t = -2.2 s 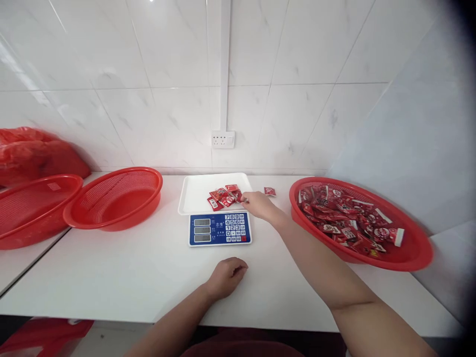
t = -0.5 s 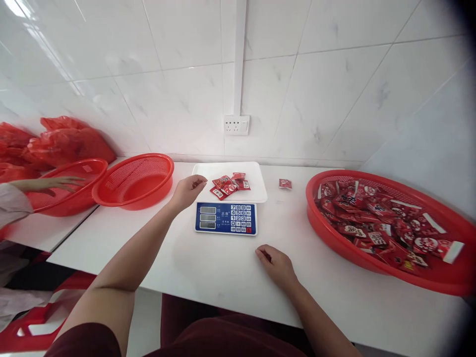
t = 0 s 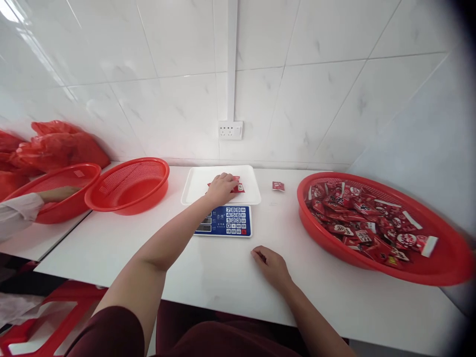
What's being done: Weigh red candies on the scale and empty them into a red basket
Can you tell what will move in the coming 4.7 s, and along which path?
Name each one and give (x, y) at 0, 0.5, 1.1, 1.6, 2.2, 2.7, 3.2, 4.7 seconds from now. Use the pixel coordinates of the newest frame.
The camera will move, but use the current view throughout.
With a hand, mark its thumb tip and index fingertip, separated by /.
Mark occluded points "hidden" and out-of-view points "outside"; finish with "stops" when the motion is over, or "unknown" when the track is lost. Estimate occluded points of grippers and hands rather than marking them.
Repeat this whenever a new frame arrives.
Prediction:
bunch of red candy packets: (222, 193) (225, 193) (219, 193) (218, 194) (219, 194) (219, 194) (218, 194) (174, 163)
red candy packet with white label: (239, 187) (238, 197) stops
left hand: (237, 192)/(238, 187) (224, 196)/(234, 188) (212, 189)/(216, 187) (205, 189)/(214, 191) (209, 194)/(214, 191) (213, 196)/(220, 193) (210, 199)/(219, 192) (177, 167)/(175, 161)

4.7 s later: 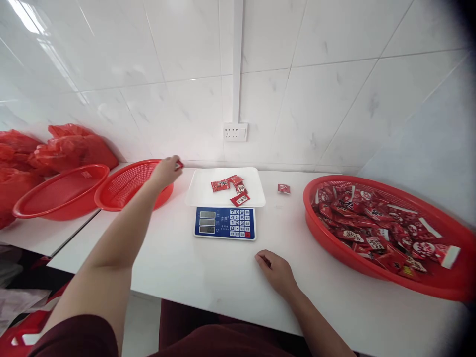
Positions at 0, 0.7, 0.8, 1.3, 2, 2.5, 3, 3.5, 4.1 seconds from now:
bunch of red candy packets: (179, 165) (144, 192) stops
pair of small red candy packets: (226, 183) (237, 181) (239, 179) (235, 179) (164, 163) hidden hidden hidden hidden
red candy packet with white logo: (240, 187) (240, 187) (240, 187) (240, 187) (240, 187) (241, 188) (227, 175) hidden hidden
left hand: (182, 169)/(180, 162) (245, 183)/(242, 179) (244, 183)/(241, 178) (241, 182)/(231, 180) (170, 166)/(162, 166) (233, 189)/(244, 182) (222, 179)/(230, 173) (202, 186)/(201, 185) (237, 204)/(239, 207)

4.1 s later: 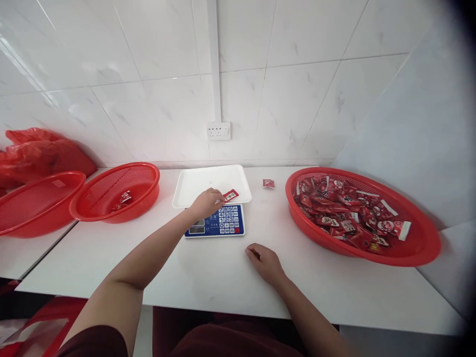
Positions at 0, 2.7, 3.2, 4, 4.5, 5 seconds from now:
red candy packet with white label: (229, 196) (205, 187) stops
left hand: (224, 203)/(226, 205) (241, 251)/(245, 253) stops

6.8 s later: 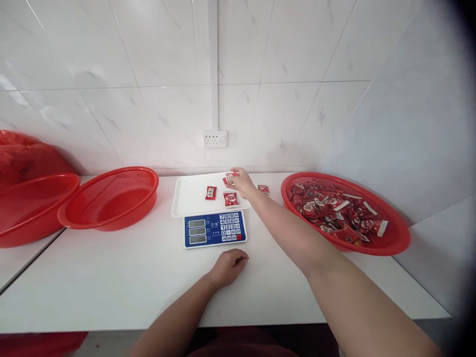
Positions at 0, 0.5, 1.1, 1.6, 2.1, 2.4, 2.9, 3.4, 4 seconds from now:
red patterned candy packet: (230, 179) (223, 190) stops
plain red candy packet: hidden hidden hidden hidden hidden hidden (280, 186) (214, 203) (214, 200)
right hand: (228, 177)/(229, 169) (288, 187)/(286, 183) (308, 222)/(294, 206) unknown

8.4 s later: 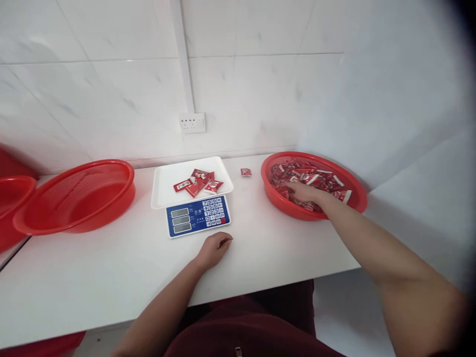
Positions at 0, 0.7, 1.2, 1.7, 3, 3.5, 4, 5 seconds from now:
red candy packet with white lettering: hidden (301, 166) (314, 156) (239, 245) (224, 255) (228, 252) (225, 255) (224, 254)
left hand: (229, 241)/(233, 241) (230, 241)/(233, 241) (230, 241)/(234, 241) (240, 252)/(240, 235) (229, 256)/(223, 259) (224, 242)/(223, 240) (200, 189)/(189, 178) (185, 180)/(187, 169)
right hand: (288, 196)/(280, 190) (291, 170)/(291, 176) (297, 160)/(292, 164) (237, 253)/(233, 255) (225, 263)/(229, 269) stops

